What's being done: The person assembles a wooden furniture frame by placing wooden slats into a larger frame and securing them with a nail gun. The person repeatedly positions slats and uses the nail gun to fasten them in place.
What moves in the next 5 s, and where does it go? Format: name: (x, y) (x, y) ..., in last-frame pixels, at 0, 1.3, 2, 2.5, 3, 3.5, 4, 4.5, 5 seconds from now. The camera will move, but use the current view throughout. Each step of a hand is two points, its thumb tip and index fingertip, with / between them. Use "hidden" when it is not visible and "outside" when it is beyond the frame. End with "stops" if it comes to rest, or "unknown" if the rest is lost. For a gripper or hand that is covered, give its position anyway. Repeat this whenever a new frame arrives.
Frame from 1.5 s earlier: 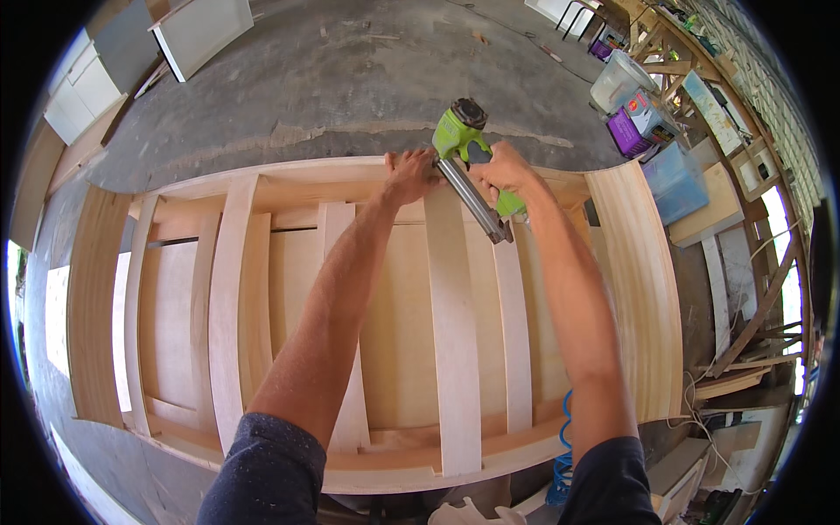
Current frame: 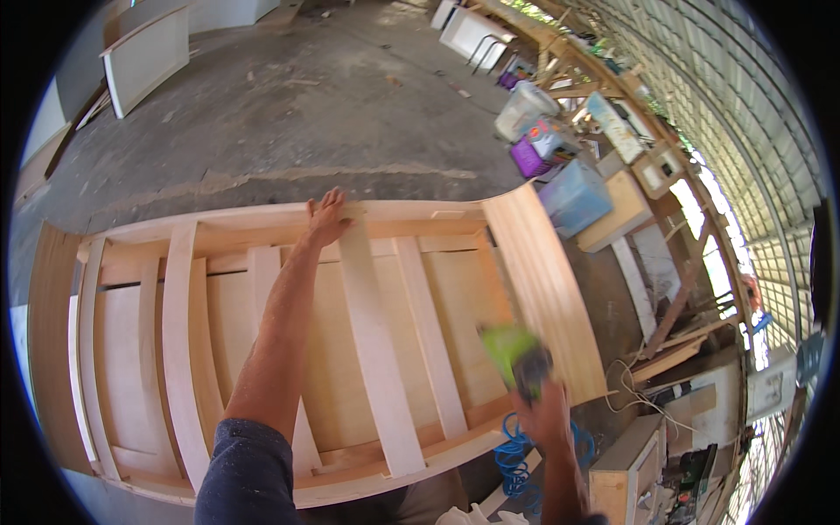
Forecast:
green pneumatic nail gun: (520, 364) hidden outside outside stops
long plywood slat: hidden (497, 508) (497, 508) (516, 514) (562, 505) (470, 436) (491, 440) outside (583, 521)
narrow darker wooden slat: (205, 348) (205, 348) (205, 348) (205, 348) hidden hidden hidden hidden (216, 376)
blue coiled air hose: (514, 457) hidden outside outside stops
left hand: (348, 223)/(339, 191) outside (232, 522)/(234, 521) (195, 523)/(182, 515) outside outside (196, 501)/(185, 493) (254, 448)/(237, 439) (238, 428)/(218, 403)
right hand: (510, 391)/(519, 369) outside outside outside/(481, 520) (528, 509)/(537, 490) (463, 438)/(461, 434) (485, 482)/(515, 459) outside outside

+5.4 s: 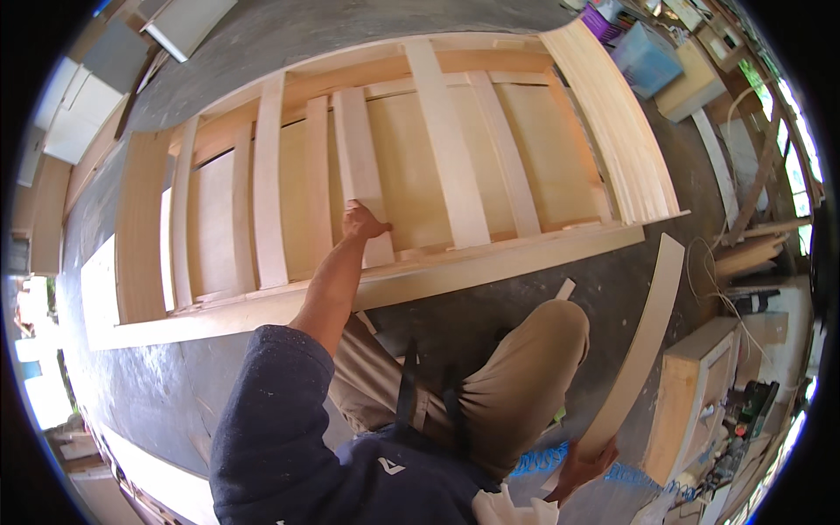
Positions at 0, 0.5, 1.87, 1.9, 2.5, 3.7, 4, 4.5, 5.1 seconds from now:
long plywood slat: (639, 357) (649, 366) (541, 122) (539, 123) (535, 127) stops
pale wide plywood slat: (360, 173) (358, 158) (376, 173) (375, 172) (371, 169) (374, 162) (374, 162) (380, 161) (375, 167)
left hand: (387, 226)/(345, 205) (376, 187)/(350, 189) (420, 229)/(369, 224) (419, 229)/(367, 224) (417, 231)/(362, 224) (419, 236)/(365, 228) (424, 242)/(368, 233) (425, 242)/(374, 232) (426, 241)/(375, 231)
right hand: (576, 443)/(613, 432) (578, 436)/(613, 428) (554, 172)/(577, 154) (554, 173)/(576, 155) (548, 175)/(573, 156) (534, 134)/(551, 107) (529, 141)/(549, 109) (529, 147)/(547, 111) (529, 94)/(537, 98)

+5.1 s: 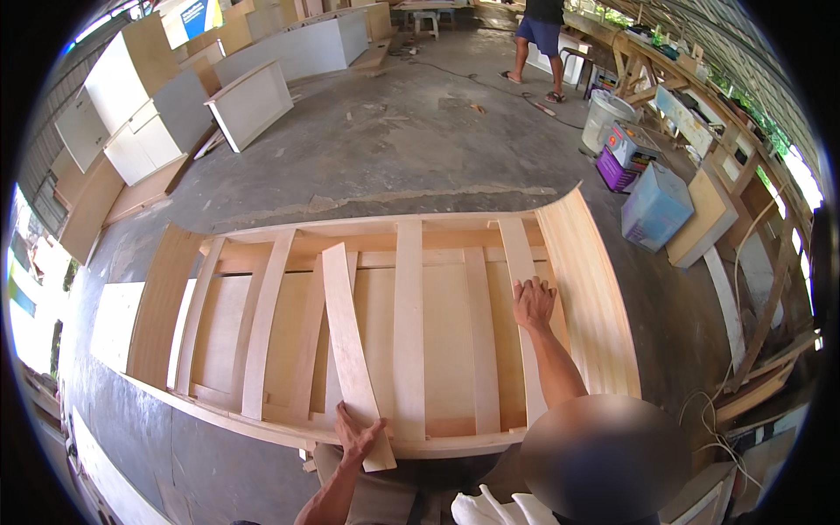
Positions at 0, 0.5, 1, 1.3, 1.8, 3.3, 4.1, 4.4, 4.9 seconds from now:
long plywood slat: (529, 315) (533, 317) (533, 318) (531, 316) (530, 316) (534, 307) (546, 305) (539, 318) (535, 325)
left hand: (385, 422)/(347, 401) (383, 428)/(346, 408) (382, 426)/(346, 407) (381, 430)/(343, 409) (382, 428)/(344, 409) (385, 425)/(346, 406) (390, 414)/(349, 397) (386, 413)/(349, 396) (373, 396)/(346, 389)
right hand: (521, 287)/(531, 290) (525, 284)/(542, 291) (526, 281)/(541, 293) (526, 283)/(540, 296) (527, 282)/(540, 294) (529, 280)/(544, 290) (522, 327)/(535, 309) (531, 424)/(539, 414) outside

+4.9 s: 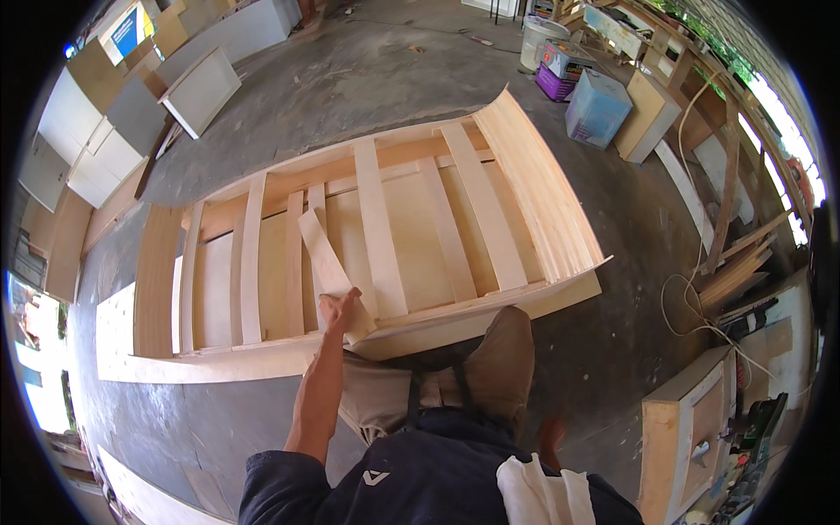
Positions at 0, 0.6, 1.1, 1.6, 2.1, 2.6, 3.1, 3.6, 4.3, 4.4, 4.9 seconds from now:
green pneumatic nail gun: hidden hidden (510, 464) (506, 461) (508, 465) (509, 467) (526, 470) (589, 364) (571, 337) (572, 343) (560, 307)
pale wide plywood slat: (332, 272) (322, 253) (320, 255) (319, 249) (326, 254) (341, 244) stops
blue coiled air hose: hidden (620, 521) (620, 521) (604, 516) (598, 512) (601, 513) (600, 502) (588, 451) (595, 431) (597, 433) (615, 418)
left hand: (357, 293)/(334, 297) (342, 284)/(306, 272) (333, 289)/(307, 280) (338, 295)/(312, 275) (334, 285)/(317, 276) (437, 211)/(428, 187) (485, 231)/(479, 179) (488, 233)/(480, 180) (489, 235)/(504, 212) stops
right hand: (546, 417)/(549, 418) (504, 450)/(507, 453) (500, 455)/(504, 459) (499, 456)/(502, 460) (508, 461)/(510, 465) (521, 471)/(523, 475) (526, 482)/(527, 488) (577, 381)/(581, 380) (561, 357)/(564, 349) (561, 362)/(564, 354) (552, 326)/(551, 315)

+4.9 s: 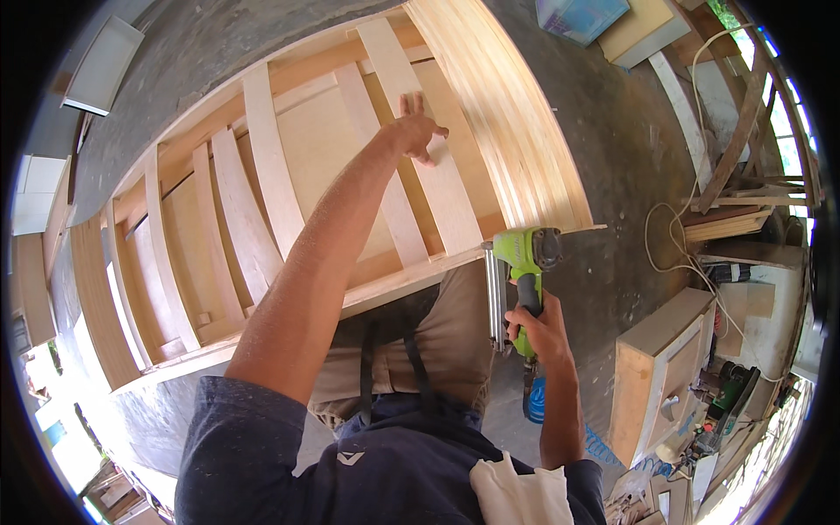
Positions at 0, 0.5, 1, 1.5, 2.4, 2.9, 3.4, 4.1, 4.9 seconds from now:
green pneumatic nail gun: (522, 282) (523, 289) (519, 304) (515, 301) (506, 277) (506, 276) (509, 274) (495, 276) (489, 278)
left hand: (424, 168)/(444, 135) (421, 170)/(438, 134) (426, 179)/(436, 134) (428, 182)/(436, 134) (431, 185)/(439, 139) unknown
right hand: (511, 313)/(511, 291) (514, 322)/(514, 301) (506, 334)/(507, 312) (503, 333)/(504, 319) (502, 307)/(501, 296) (503, 305)/(503, 295) (502, 304)/(503, 293) (494, 306)/(494, 296) (490, 310)/(488, 300)

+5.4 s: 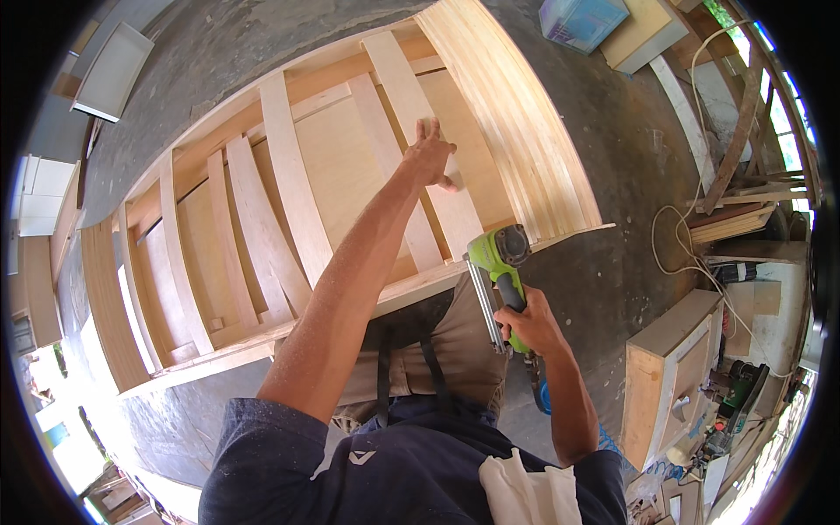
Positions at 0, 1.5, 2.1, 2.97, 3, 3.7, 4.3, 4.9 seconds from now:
green pneumatic nail gun: (500, 281) (550, 318) (518, 216) (423, 22) (420, 20) (401, 22) (400, 22) (394, 23)
long plywood slat: (427, 144) (421, 136) (418, 125) stops
blue coiled air hose: (597, 437) hidden hidden (516, 204) stops
left hand: (448, 193)/(453, 149) (425, 94)/(400, 64) (386, 40)/(366, 27) (396, 43)/(371, 33) (396, 42)/(371, 33) (393, 43)/(368, 33) (392, 45)/(371, 34) (387, 55)/(374, 34)
right hand: (499, 312)/(497, 299) (538, 353)/(540, 330) (512, 256)/(515, 260) (421, 27)/(422, 29) (418, 28)/(420, 30) (405, 27)/(405, 29) (403, 28)/(404, 29) (396, 30)/(396, 29)

